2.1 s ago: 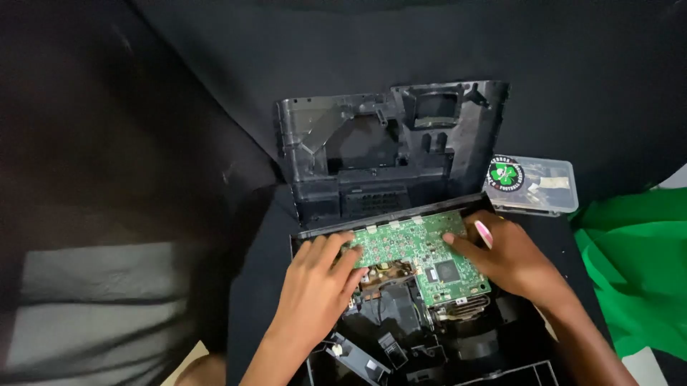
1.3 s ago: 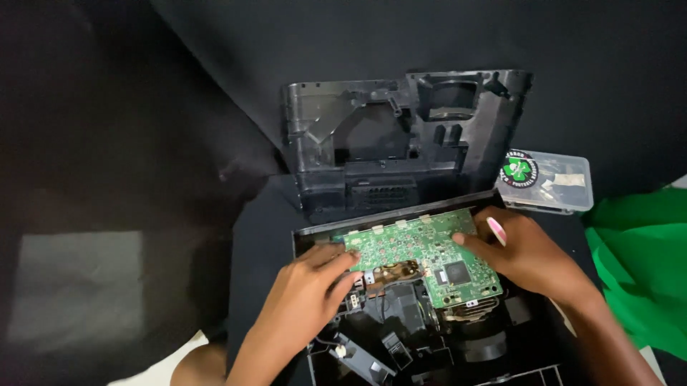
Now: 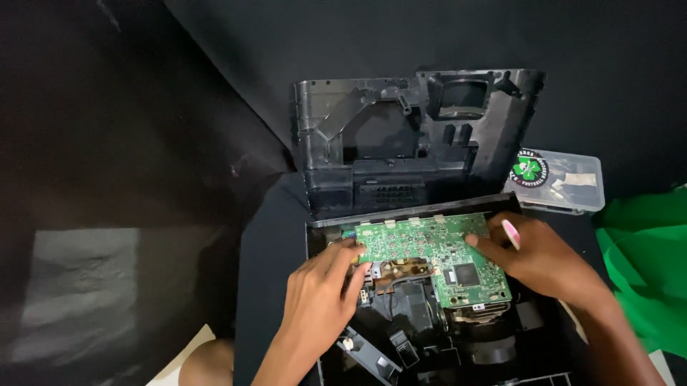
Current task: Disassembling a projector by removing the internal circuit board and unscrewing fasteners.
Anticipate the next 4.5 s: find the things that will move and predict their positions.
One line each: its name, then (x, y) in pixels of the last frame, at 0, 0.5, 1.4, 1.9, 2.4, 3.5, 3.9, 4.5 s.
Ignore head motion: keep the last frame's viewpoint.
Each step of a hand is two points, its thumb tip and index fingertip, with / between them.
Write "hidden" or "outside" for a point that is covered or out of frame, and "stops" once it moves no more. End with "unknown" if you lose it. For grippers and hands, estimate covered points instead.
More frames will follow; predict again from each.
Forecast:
green circuit board: (438, 253) (432, 255) (420, 260) (416, 260) (415, 262) (459, 277) (446, 264) (445, 268)
white and pink toothbrush: (539, 273) (539, 272) (528, 277) (524, 273) (523, 274) (577, 292) (557, 282) (566, 288)
left hand: (365, 266)/(363, 252) (359, 273)/(353, 261) (345, 285)/(341, 237) (343, 288)/(340, 242) (344, 287)/(337, 242) (385, 300)/(377, 261) (376, 284)/(370, 247) (377, 294)/(360, 250)
right hand: (468, 238)/(498, 257) (467, 240)/(484, 250) (455, 242)/(476, 255) (451, 243)/(475, 261) (453, 243)/(484, 261) (497, 258)/(529, 283) (483, 246)/(513, 269) (488, 254)/(501, 257)

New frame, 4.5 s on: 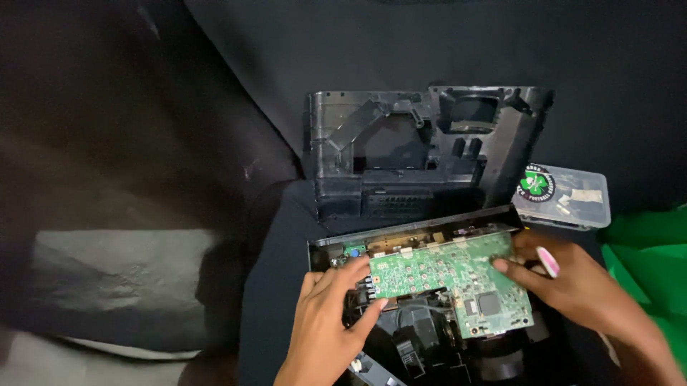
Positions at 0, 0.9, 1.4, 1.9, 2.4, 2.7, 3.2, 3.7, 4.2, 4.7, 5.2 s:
green circuit board: (453, 278) (487, 322) (475, 314) (461, 299) (464, 287) (462, 286) (462, 288) (446, 268) (447, 277) (447, 277) (453, 273)
white and pink toothbrush: (574, 300) (637, 359) (632, 365) (609, 336) (583, 307) (580, 313) (582, 322) (551, 291) (572, 314) (581, 315) (570, 302)
left hand: (385, 303)/(368, 258) (385, 344)/(375, 341) (382, 341)/(369, 327) (385, 328)/(371, 291) (391, 315)/(382, 267) (391, 303)/(384, 257) (391, 312)/(381, 261) (377, 286)/(370, 245) (378, 304)/(372, 272) (380, 307)/(371, 280) (379, 294)/(376, 255)
right hand: (496, 265)/(508, 268) (536, 337)/(543, 312) (527, 324)/(539, 311) (518, 300)/(539, 308) (501, 271)/(537, 285) (500, 274)/(546, 288) (500, 276)/(518, 290) (478, 244)/(519, 264) (497, 265)/(500, 251) (502, 269)/(523, 273) (494, 257)/(522, 279)

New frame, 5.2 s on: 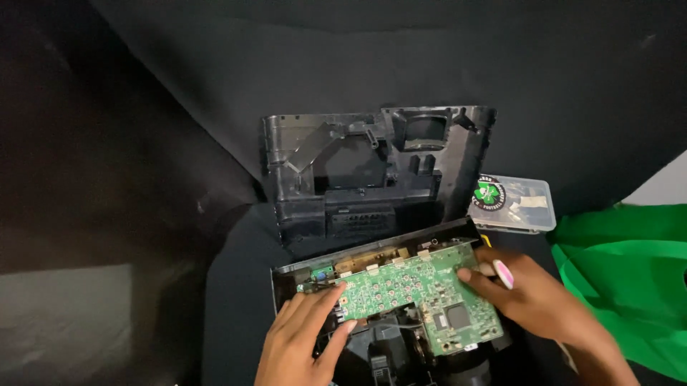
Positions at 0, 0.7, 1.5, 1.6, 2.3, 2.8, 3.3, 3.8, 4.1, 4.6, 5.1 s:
green circuit board: (422, 292) (415, 293) (416, 289) (414, 286) (411, 283) (410, 284) (409, 285) (409, 288) (409, 290) (408, 283) (412, 284)
black projector chassis: (401, 335) (401, 335) (401, 335) (401, 335) (401, 335) (401, 335) (407, 347) (410, 354) (410, 354) (406, 343) (411, 349)
white and pink toothbrush: (530, 311) (516, 310) (513, 312) (511, 311) (497, 307) stops
left hand: (351, 321)/(345, 280) (350, 322)/(343, 288) (351, 315)/(343, 274) (349, 314)/(340, 273) (342, 310)/(332, 270) (345, 310)/(304, 264) (349, 313)/(313, 260) (345, 311)/(336, 275) (347, 309)/(334, 278) (346, 298)/(331, 247) (356, 311)/(320, 254)
right hand: (459, 272)/(486, 292) (447, 273)/(471, 292) (450, 270)/(476, 289) (445, 266)/(466, 287) (437, 262)/(469, 282) (437, 261)/(458, 281) (437, 265)/(470, 284) (435, 263)/(471, 283) (436, 266)/(477, 286) (444, 268)/(465, 287) (442, 263)/(461, 284)

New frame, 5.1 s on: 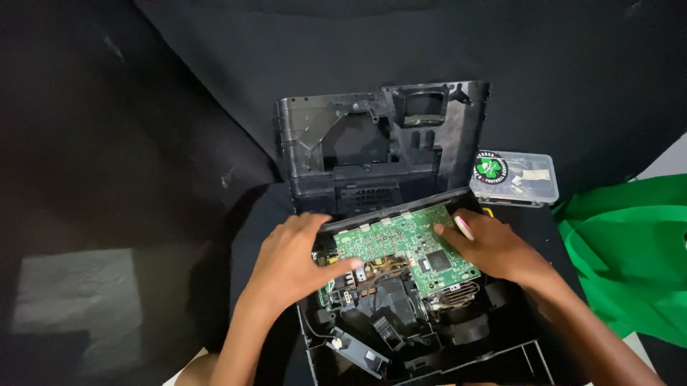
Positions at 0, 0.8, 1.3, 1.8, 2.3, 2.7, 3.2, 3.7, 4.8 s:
white and pink toothbrush: (493, 265) (495, 264) (504, 258) (494, 262) (492, 264) (492, 257) (495, 258) (537, 262) (545, 304)
left hand: (358, 264)/(327, 220) (358, 270)/(329, 227) (357, 271)/(337, 238) (358, 268)/(330, 236) (356, 269)/(330, 239) (357, 267)/(335, 219) (359, 266)/(335, 225) stops
right hand: (438, 226)/(458, 246) (440, 227)/(464, 250) (438, 234)/(476, 242) (438, 228)/(467, 244) (439, 233)/(464, 247) (437, 227)/(470, 236) (432, 222)/(460, 214) (453, 290)/(452, 206) (475, 286)/(466, 244)

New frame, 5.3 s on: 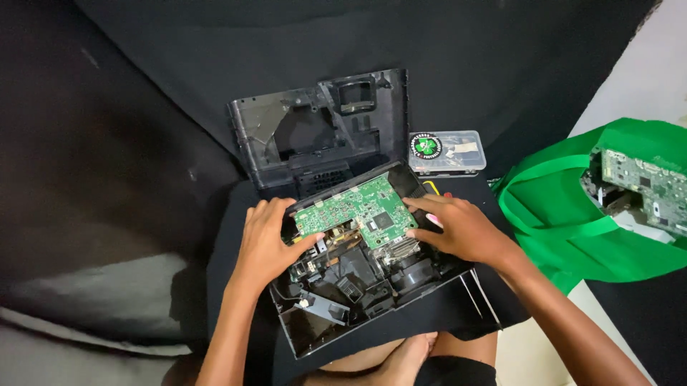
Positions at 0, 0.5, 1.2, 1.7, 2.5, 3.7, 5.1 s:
black projector chassis: (360, 258) (360, 258) (362, 257) (362, 257) (361, 257) (360, 257) (381, 248)
white and pink toothbrush: (467, 242) (469, 238) (446, 225) (443, 222) (444, 226) (443, 214) (513, 246)
left hand: (318, 235)/(296, 204) (319, 241)/(300, 202) (324, 234)/(308, 195) (321, 234)/(310, 191) (321, 236)/(313, 193) (328, 232)/(314, 194) (312, 240)/(300, 209)
right hand: (412, 232)/(401, 200) (414, 231)/(400, 204) (387, 208)/(400, 201) (391, 205)/(404, 210) (385, 211)/(397, 195) (381, 202)/(391, 186) (466, 240)/(460, 232)

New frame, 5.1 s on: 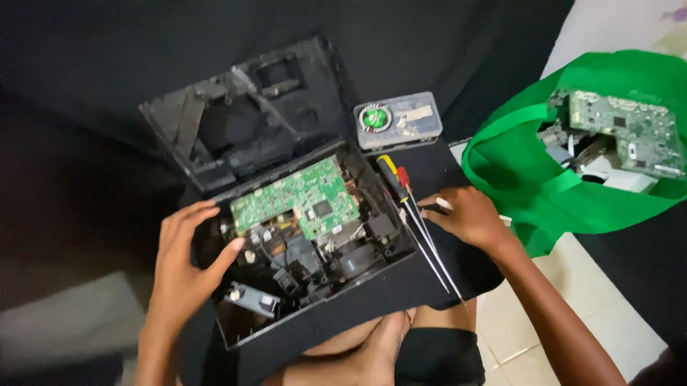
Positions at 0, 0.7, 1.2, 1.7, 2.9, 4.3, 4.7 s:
green circuit board: (298, 200) (289, 216) (214, 324) (219, 324) (262, 251) (297, 230) (298, 236)
black projector chassis: (306, 244) (288, 257) (221, 363) (226, 367) (269, 297) (302, 258) (302, 258)
white and pink toothbrush: (472, 214) (429, 265) (382, 358) (380, 347) (388, 193) (441, 147) (432, 145)
left hand: (238, 243)/(220, 213) (205, 311)/(201, 288) unknown
right hand: (424, 214)/(418, 206) (379, 254)/(388, 250) (321, 365)/(326, 331) (314, 353)/(330, 332) (351, 198)/(343, 195) (399, 137)/(400, 134) (389, 141)/(392, 134)

